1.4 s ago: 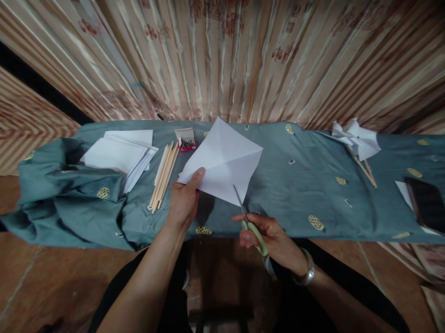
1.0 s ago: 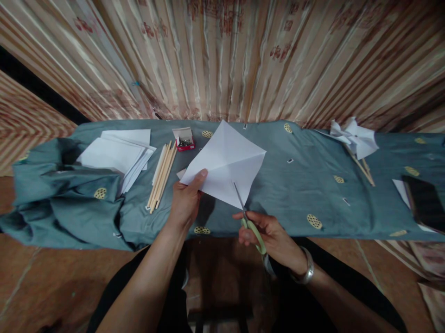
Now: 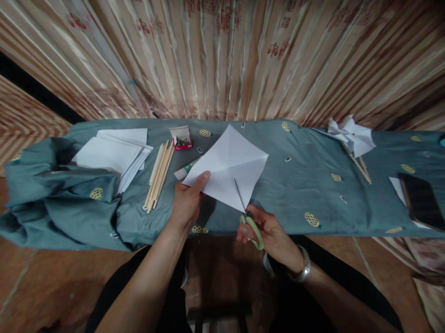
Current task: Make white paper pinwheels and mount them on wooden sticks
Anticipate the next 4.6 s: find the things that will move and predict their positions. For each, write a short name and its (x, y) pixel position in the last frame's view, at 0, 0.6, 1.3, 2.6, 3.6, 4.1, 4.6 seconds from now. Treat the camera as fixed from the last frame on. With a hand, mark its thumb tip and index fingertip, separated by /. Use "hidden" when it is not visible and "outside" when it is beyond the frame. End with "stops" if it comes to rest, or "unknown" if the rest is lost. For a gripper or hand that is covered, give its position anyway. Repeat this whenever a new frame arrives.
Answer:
creased white paper square: (231, 167) (232, 169) (234, 170) (234, 171) (217, 167) (245, 200) (255, 167)
green-handled scissors: (247, 215) (248, 214) (248, 214) (248, 214) (275, 215) (290, 189) (289, 176)
left hand: (212, 171)/(209, 169) (216, 172)/(211, 169) (217, 174)/(213, 171) (217, 175)/(213, 172) (201, 167)/(196, 161) (232, 190)/(225, 192) (254, 201)/(251, 184)
right hand: (236, 228)/(240, 221) (238, 225)/(244, 220) (237, 224)/(240, 217) (237, 223)/(243, 221) (272, 231)/(266, 224) (273, 205)/(275, 189) (267, 181)/(275, 176)

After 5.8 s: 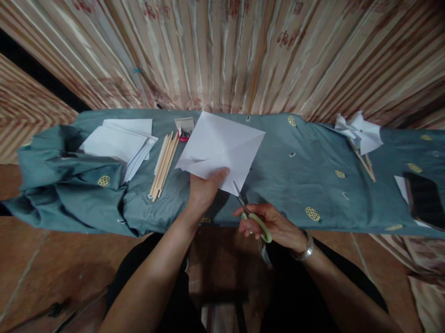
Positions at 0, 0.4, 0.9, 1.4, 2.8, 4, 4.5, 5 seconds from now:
creased white paper square: (223, 154) (225, 155) (225, 155) (224, 154) (227, 157) (232, 161) (235, 161) (239, 162)
green-handled scissors: (246, 212) (247, 211) (246, 211) (246, 210) (249, 208) (250, 207) stops
left hand: (229, 169)/(217, 158) (230, 171)/(218, 159) (229, 171)/(217, 158) (229, 170)/(217, 158) (229, 173)/(221, 165) (235, 178)/(227, 168) (237, 179)/(229, 170) (238, 181)/(232, 172)
right hand: (238, 224)/(235, 221) (238, 224)/(237, 221) (239, 224)/(238, 221) (237, 223)/(237, 218) (239, 222)/(239, 216) (238, 219)/(238, 212) stops

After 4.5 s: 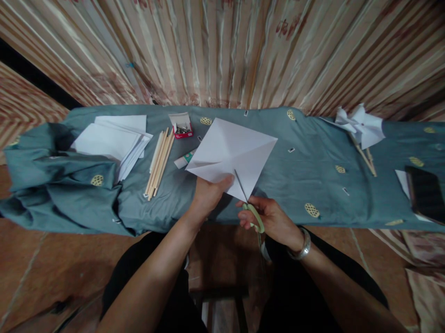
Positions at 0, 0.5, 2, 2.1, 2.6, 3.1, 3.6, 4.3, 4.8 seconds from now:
creased white paper square: (232, 158) (235, 158) (236, 161) (235, 161) (232, 159) (225, 157) (249, 183) (241, 154) (214, 146)
green-handled scissors: (248, 203) (250, 202) (250, 202) (250, 202) (248, 204) (292, 182) (292, 166) (286, 162) (261, 199)
left hand: (234, 176)/(226, 168) (236, 179)/(229, 169) (237, 180)/(229, 170) (237, 180)/(230, 170) (233, 177)/(226, 166) (225, 175)/(217, 163) (242, 197)/(238, 182) (248, 175)/(245, 167) (224, 164)/(209, 145)
right hand: (236, 214)/(237, 210) (236, 216)/(237, 210) (237, 214)/(238, 210) (237, 213)/(237, 209) (236, 217)/(238, 212) (289, 188)/(275, 188) (279, 176)/(275, 171) (263, 169)/(269, 165) (253, 207)/(249, 206)

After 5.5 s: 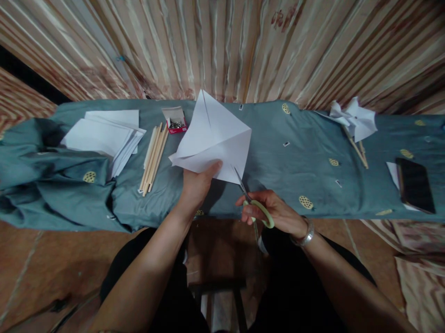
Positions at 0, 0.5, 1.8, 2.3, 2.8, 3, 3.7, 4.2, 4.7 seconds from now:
creased white paper square: (213, 142) (214, 144) (219, 145) (221, 147) (223, 148) (226, 149) (229, 151) stops
left hand: (222, 160)/(208, 141) (222, 161)/(208, 143) (224, 163)/(213, 151) (227, 165)/(217, 152) (228, 166)/(220, 155) (230, 168)/(222, 156) (232, 170)/(225, 159) stops
right hand: (240, 210)/(241, 214) (239, 211)/(240, 213) (239, 213)/(241, 210) stops

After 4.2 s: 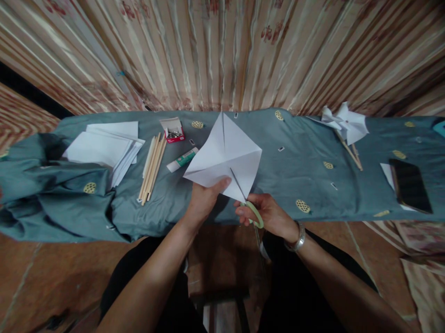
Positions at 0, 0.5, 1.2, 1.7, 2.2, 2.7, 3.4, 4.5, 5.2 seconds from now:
creased white paper square: (226, 160) (227, 160) (226, 160) (214, 167) (232, 185) (223, 162) (205, 147) (214, 151) (213, 150)
green-handled scissors: (246, 201) (246, 200) (246, 201) (287, 185) (269, 178) (259, 165) (242, 209) (244, 205) (243, 203)
left hand: (230, 179)/(223, 168) (230, 179)/(222, 170) (229, 178)/(223, 166) (216, 182)/(208, 170) (226, 189)/(225, 182) (234, 180)/(227, 169) (215, 169)/(213, 163) (224, 173)/(218, 160) (222, 173)/(218, 167)
right hand: (232, 212)/(237, 213) (232, 212)/(237, 213) (231, 214)/(235, 214) (278, 194)/(272, 190) (255, 189)/(255, 179) (237, 173)/(244, 167) (232, 220)/(233, 222) (234, 215)/(235, 219) (232, 219)/(234, 219)

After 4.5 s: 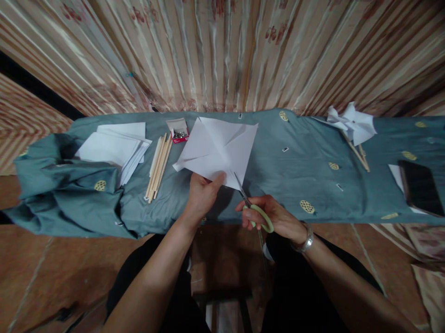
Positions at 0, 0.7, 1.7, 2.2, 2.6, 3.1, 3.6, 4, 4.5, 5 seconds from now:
creased white paper square: (219, 151) (218, 149) (222, 152) (227, 156) (230, 159) (230, 160) (232, 162) (230, 162) (220, 157) (244, 173)
green-handled scissors: (248, 203) (247, 202) (247, 203) (247, 201) (248, 201) (248, 200) (248, 198) (248, 198) (270, 206) (296, 175)
left hand: (228, 172)/(222, 160) (226, 172)/(223, 166) (229, 177)/(224, 168) (232, 179)/(227, 173) (234, 183)/(230, 175) (236, 184)/(231, 178) (236, 185)/(231, 179) (237, 185)/(232, 178) (227, 176)/(222, 166) (241, 187)/(223, 161)
right hand: (239, 213)/(240, 218) (236, 217)/(238, 217) (233, 216)/(238, 216) (233, 214)/(237, 210) (235, 213)/(239, 211) (234, 213)/(241, 212) (233, 209)/(239, 211) (234, 209)/(240, 212) (259, 216)/(265, 210) (298, 182)/(303, 176)

